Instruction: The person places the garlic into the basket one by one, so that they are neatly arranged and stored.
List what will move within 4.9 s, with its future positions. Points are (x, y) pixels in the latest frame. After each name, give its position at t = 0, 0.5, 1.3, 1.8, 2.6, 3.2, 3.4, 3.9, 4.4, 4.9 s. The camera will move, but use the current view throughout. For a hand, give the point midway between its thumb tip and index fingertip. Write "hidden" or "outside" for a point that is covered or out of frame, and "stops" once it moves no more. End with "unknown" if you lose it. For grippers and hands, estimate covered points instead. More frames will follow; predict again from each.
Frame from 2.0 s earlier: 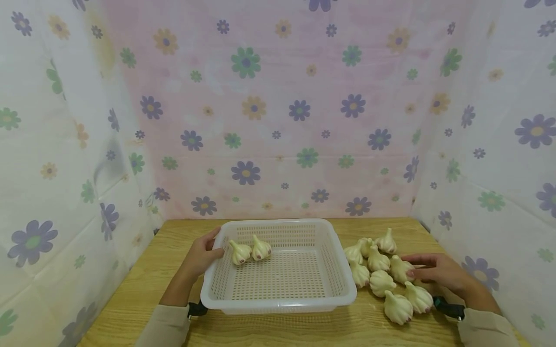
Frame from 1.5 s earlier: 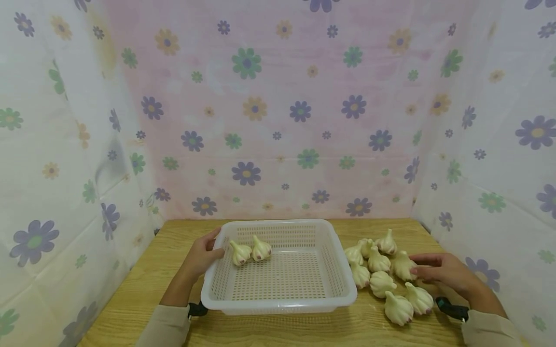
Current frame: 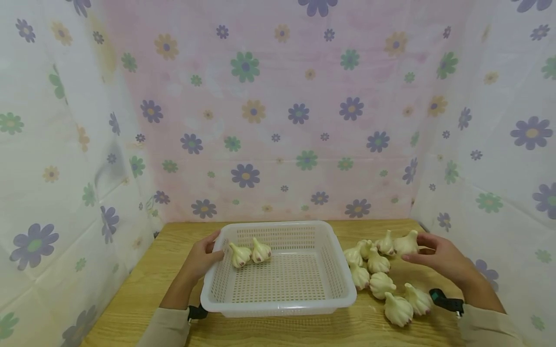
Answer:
white garlic bulb: (406, 245) (400, 237) (368, 218) (350, 217) (323, 222) (301, 231) (295, 234) (286, 243) (284, 247) (283, 249)
right hand: (418, 244) (409, 234) (374, 222) (355, 224) (326, 228) (305, 235) (299, 240) (293, 249) (295, 253) (292, 255)

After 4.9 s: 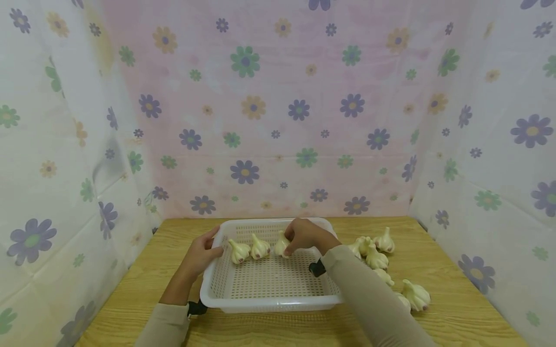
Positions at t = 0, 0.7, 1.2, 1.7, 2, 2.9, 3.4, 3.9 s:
right hand: (292, 252) (287, 247) (286, 247) (286, 246) (286, 246) (287, 242) (303, 236) (326, 235)

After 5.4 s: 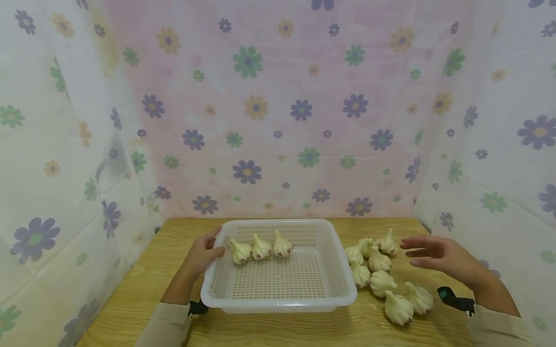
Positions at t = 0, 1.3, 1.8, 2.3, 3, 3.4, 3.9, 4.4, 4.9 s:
white garlic bulb: (420, 299) (420, 299) hidden hidden (407, 285) (405, 276) (404, 269) (406, 258) (404, 245)
right hand: (417, 251) (431, 283) unknown

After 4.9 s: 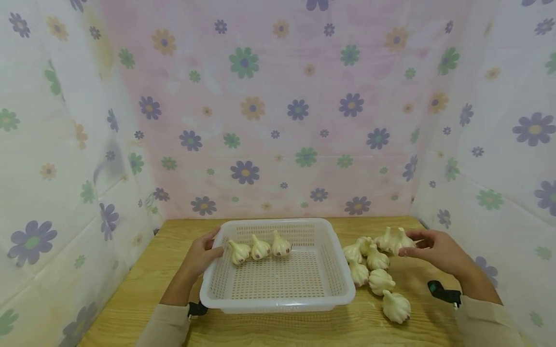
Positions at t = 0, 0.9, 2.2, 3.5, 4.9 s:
white garlic bulb: (401, 243) (374, 216) (320, 224) (302, 242) (302, 247)
right hand: (409, 242) (384, 217) (334, 230) (309, 241) (307, 245)

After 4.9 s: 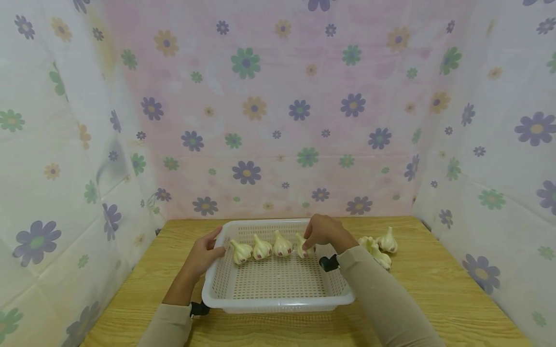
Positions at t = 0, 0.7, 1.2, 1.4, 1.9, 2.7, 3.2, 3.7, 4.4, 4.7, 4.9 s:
right hand: (309, 245) (309, 247) (312, 251) (312, 251) (310, 249) (308, 244) (312, 234) (329, 229) (366, 237) (378, 240) (385, 244)

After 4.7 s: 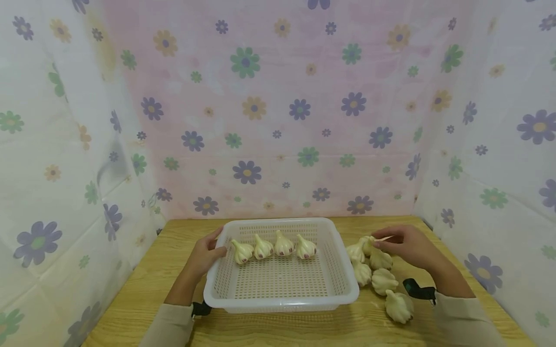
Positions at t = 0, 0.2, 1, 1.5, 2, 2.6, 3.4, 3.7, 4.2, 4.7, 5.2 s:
right hand: (379, 240) (386, 244) (398, 259) (401, 269) (399, 276) (402, 278) (394, 266) (392, 266) (390, 272) stops

